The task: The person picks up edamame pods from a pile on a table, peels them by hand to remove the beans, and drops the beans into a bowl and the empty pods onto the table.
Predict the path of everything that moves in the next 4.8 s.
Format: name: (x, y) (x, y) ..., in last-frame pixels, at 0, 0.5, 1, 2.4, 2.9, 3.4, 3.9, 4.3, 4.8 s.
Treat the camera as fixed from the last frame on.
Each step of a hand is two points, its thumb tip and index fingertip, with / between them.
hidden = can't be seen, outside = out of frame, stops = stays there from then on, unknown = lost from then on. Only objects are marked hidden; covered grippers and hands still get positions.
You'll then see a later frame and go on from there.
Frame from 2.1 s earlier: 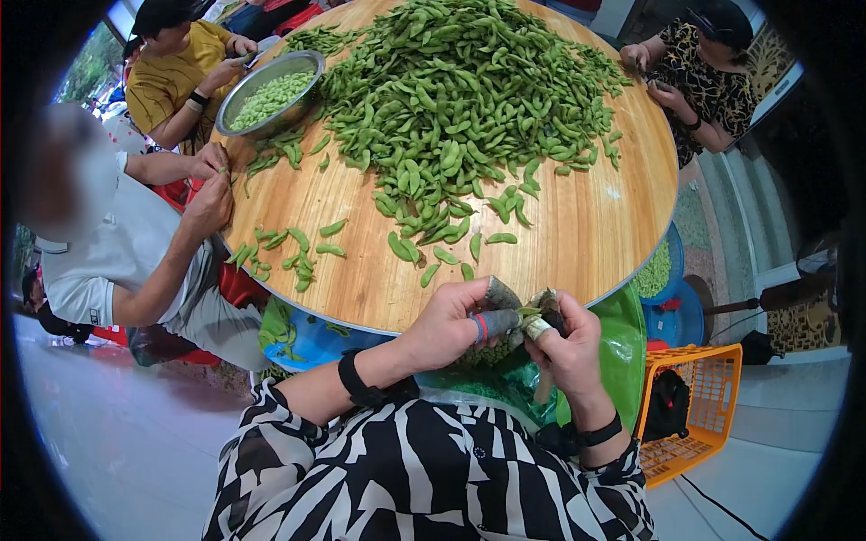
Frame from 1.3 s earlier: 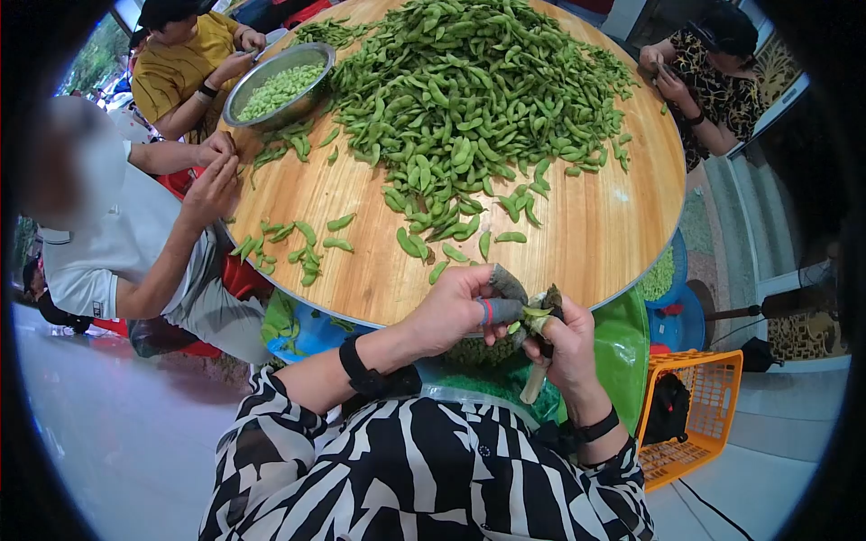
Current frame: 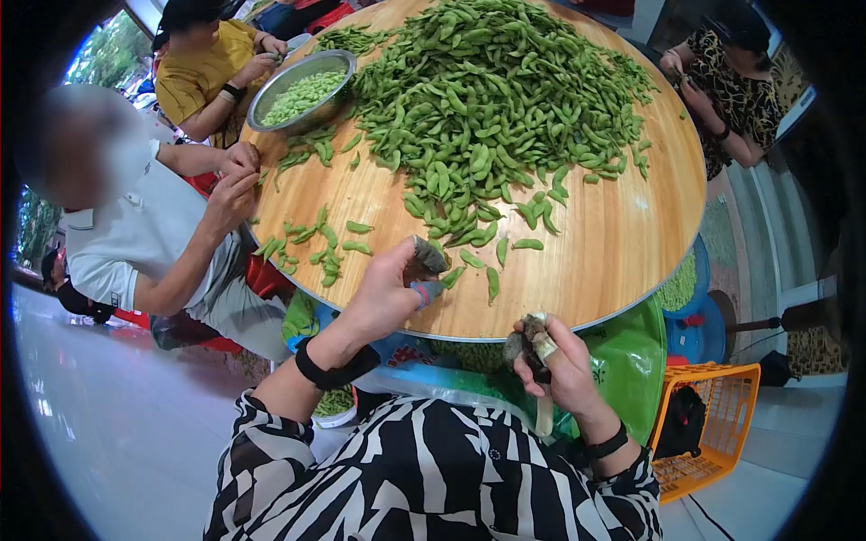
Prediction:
small knife with cream handle: (544, 390) (572, 381) (546, 385) (549, 335) (559, 373) (567, 369) (561, 372) (561, 374) (568, 368)
green edamame pod: hidden hidden (505, 296) (520, 315) hidden hidden hidden hidden hidden
green edamame pod: (528, 243) (528, 243) (528, 243) (528, 243) (533, 244) (557, 284) (553, 289) (550, 300) (555, 322)
left hand: (440, 291)/(438, 269) (399, 261)/(408, 240) (488, 296)/(495, 280) (504, 302)/(509, 286) (511, 255)/(519, 243) (545, 288)/(549, 283) (537, 291)/(544, 282) (541, 297)/(548, 297) (547, 299)/(555, 304)
right hand: (541, 334)/(520, 327) (576, 317)/(556, 295) (538, 324)/(515, 301) (539, 344)/(532, 313) (555, 326)/(535, 315) (582, 311)/(565, 282) (571, 312)/(552, 282) (564, 320)/(545, 292) (558, 332)/(558, 301)

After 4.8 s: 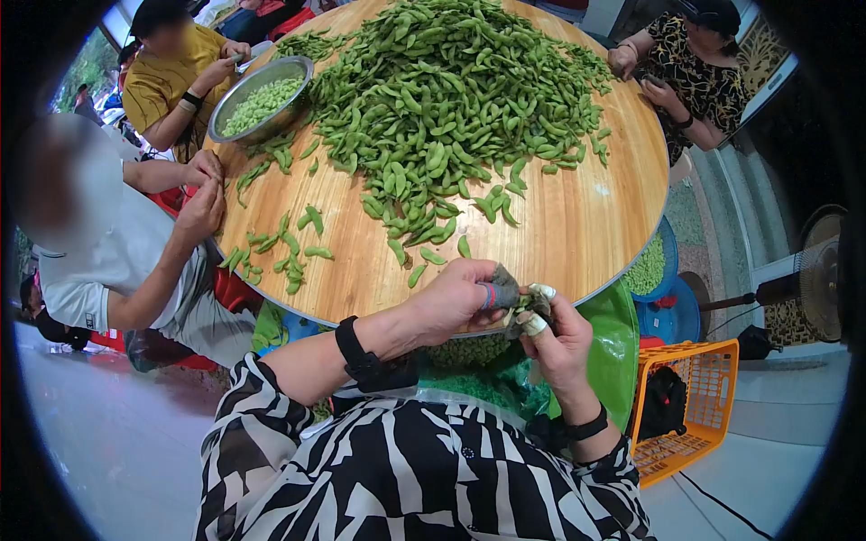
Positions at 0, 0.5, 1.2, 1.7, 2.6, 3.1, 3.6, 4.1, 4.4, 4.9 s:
small knife with cream handle: (537, 357) (525, 331) (525, 362) (524, 362) (529, 363) (550, 346) (563, 361) (512, 350) (554, 346) (521, 342)
green edamame pod: (464, 246) (464, 246) (507, 283) (502, 286) (517, 310) hidden hidden hidden hidden hidden
green edamame pod: hidden hidden hidden hidden hidden (465, 296) (470, 292) (472, 298) (474, 300) (486, 288)
left hand: (510, 290)/(518, 295) (423, 248)/(433, 234) (500, 289)/(505, 262) (486, 290)/(491, 262) (513, 306)/(515, 276) (379, 254)/(386, 241) (456, 306)/(459, 290) (458, 305)/(460, 287) (454, 307)/(460, 291) (476, 294)/(480, 281)
right hand: (523, 322)/(521, 291) (507, 337)/(503, 322) (530, 304)/(510, 281) (519, 308)/(504, 275) (517, 325)/(513, 297) (484, 320)/(487, 312) (494, 364)/(499, 350) (507, 335)/(505, 316) (482, 335)/(487, 317) (512, 323)/(502, 302)

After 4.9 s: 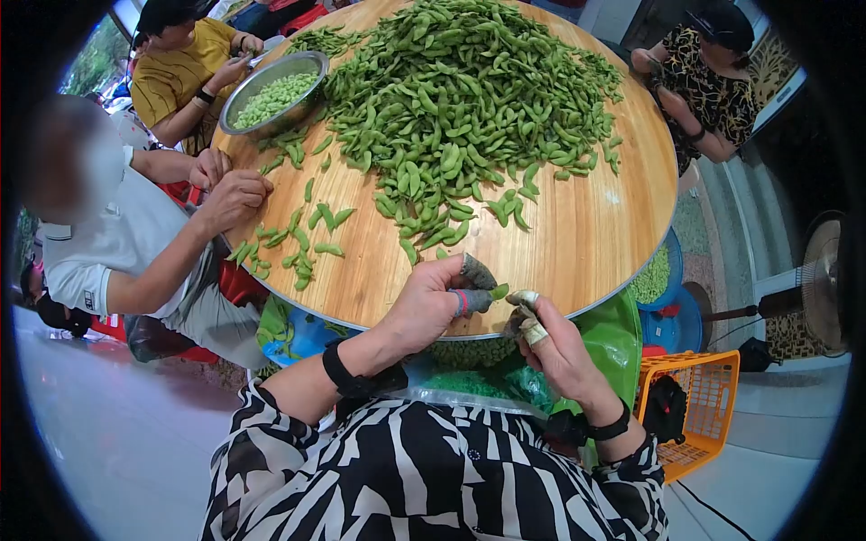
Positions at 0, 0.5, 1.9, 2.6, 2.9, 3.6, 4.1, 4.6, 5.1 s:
small knife with cream handle: (530, 346) (558, 374) (525, 373) (520, 364) (523, 321) (520, 330) (525, 336) (500, 354) (494, 338)
green edamame pod: (498, 291) (527, 282) (501, 299) (497, 307) (492, 316) (484, 324) (495, 335) hidden hidden
left hand: (488, 297)/(493, 284) (511, 293)/(518, 275) (483, 309)/(497, 290) (485, 296)/(484, 304) (477, 311)/(483, 317) (462, 321)/(474, 325) (481, 323)/(487, 316) (397, 286)/(398, 272) (398, 257)/(396, 242)
right hand: (523, 327)/(513, 306) (552, 309)/(524, 274) (519, 313)/(497, 289) (510, 317)/(506, 300) (500, 319)/(509, 304) (506, 329)/(514, 315) (498, 335)/(513, 326) (493, 358)/(492, 344) (491, 339)/(485, 323)

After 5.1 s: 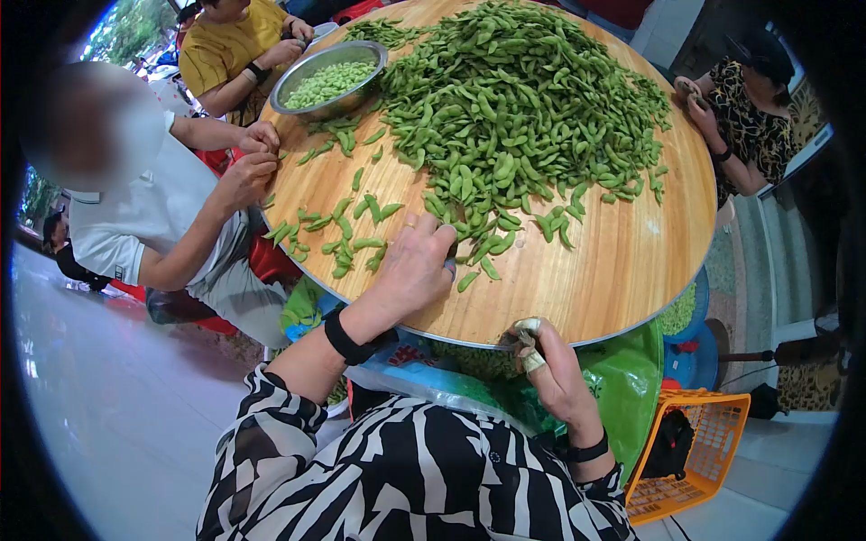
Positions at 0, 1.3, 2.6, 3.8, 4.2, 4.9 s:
small knife with cream handle: (528, 352) (525, 329) (567, 321) (576, 353) (574, 355) (549, 383)
green edamame pod: (467, 281) (516, 297) hidden hidden hidden hidden
bunch of green edamame pods: hidden (481, 220) (481, 220) (506, 240) (491, 238) (491, 238)
left hand: (442, 258)/(443, 243) (504, 298)/(509, 277) (416, 291)/(428, 282) (491, 256)/(493, 223) (472, 296)/(472, 283) (517, 308)/(532, 291)
right hand: (525, 352)/(521, 335) (531, 328)/(519, 295) (555, 323)/(554, 316) (564, 316)/(555, 309) (573, 312)/(557, 292) (554, 319)/(530, 293)

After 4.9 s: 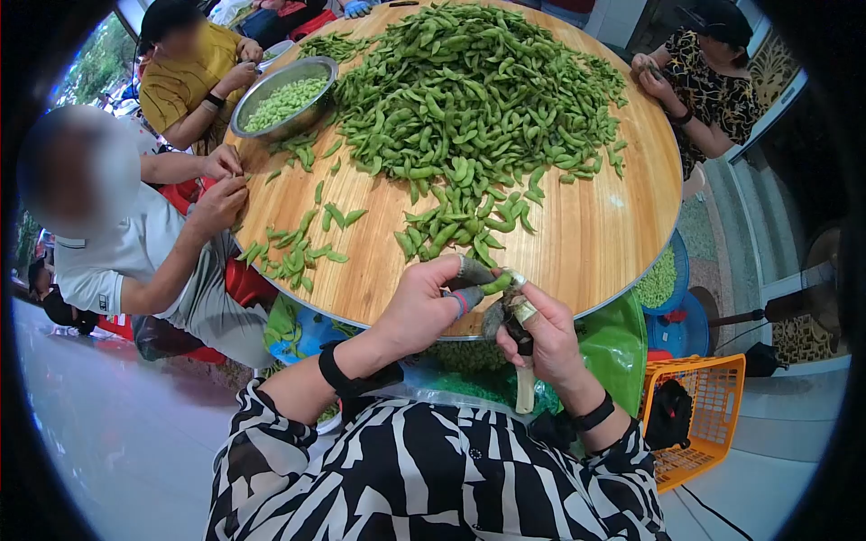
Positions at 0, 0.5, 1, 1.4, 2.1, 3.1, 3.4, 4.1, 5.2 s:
small knife with cream handle: (524, 365) (524, 365) (530, 371) (528, 380) (532, 322) (516, 341) (513, 349) (519, 351) (517, 367)
green edamame pod: (497, 284) (493, 288) (495, 298) (495, 301) (498, 318) (498, 346) (499, 354) hidden hidden
green edamame pod: (405, 243) (405, 243) (405, 243) (405, 243) (405, 243) (405, 243) (405, 243) (403, 242) (489, 292)
left hand: (481, 295)/(494, 277) (470, 294)/(491, 279) (479, 304)/(495, 289) (469, 315)/(488, 292) (485, 307)/(485, 319) (474, 347)/(475, 348) (471, 360)/(476, 356) (375, 265)/(383, 245) (479, 299)/(488, 287)
right hand: (519, 301)/(493, 279) (516, 305)/(493, 280) (518, 308)/(491, 290) (514, 312)/(491, 288) (504, 324)/(510, 305) (504, 353)/(512, 338) (502, 358)/(509, 345) (515, 361)/(514, 343) (504, 314)/(483, 287)

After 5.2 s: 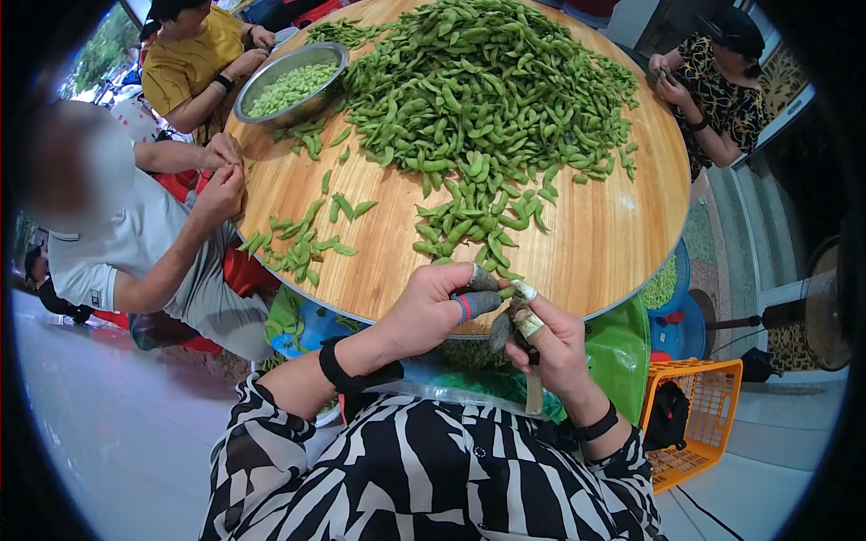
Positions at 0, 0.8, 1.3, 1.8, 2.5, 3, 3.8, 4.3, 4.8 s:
small knife with cream handle: (533, 369) (534, 383) (545, 366) (532, 351) (513, 373) (505, 376) (526, 356) (591, 379) (612, 328)
green edamame pod: (505, 292) (508, 304) (515, 327) (503, 339) hidden hidden hidden hidden hidden
left hand: (498, 300)/(506, 288) (490, 319)/(497, 307) (503, 318)/(505, 333) (488, 348)/(492, 357) (380, 353)/(389, 343) (320, 356)/(332, 348) (346, 323)/(351, 315) (452, 250)/(449, 237) (490, 232)/(499, 215)
right hand: (523, 316)/(501, 287) (524, 324)/(501, 301) (522, 329)/(521, 310) (514, 353)/(524, 340) (516, 384)/(514, 367) (504, 385)/(505, 370) (530, 350)/(516, 344) (576, 358)/(565, 333) (580, 229)/(547, 213)

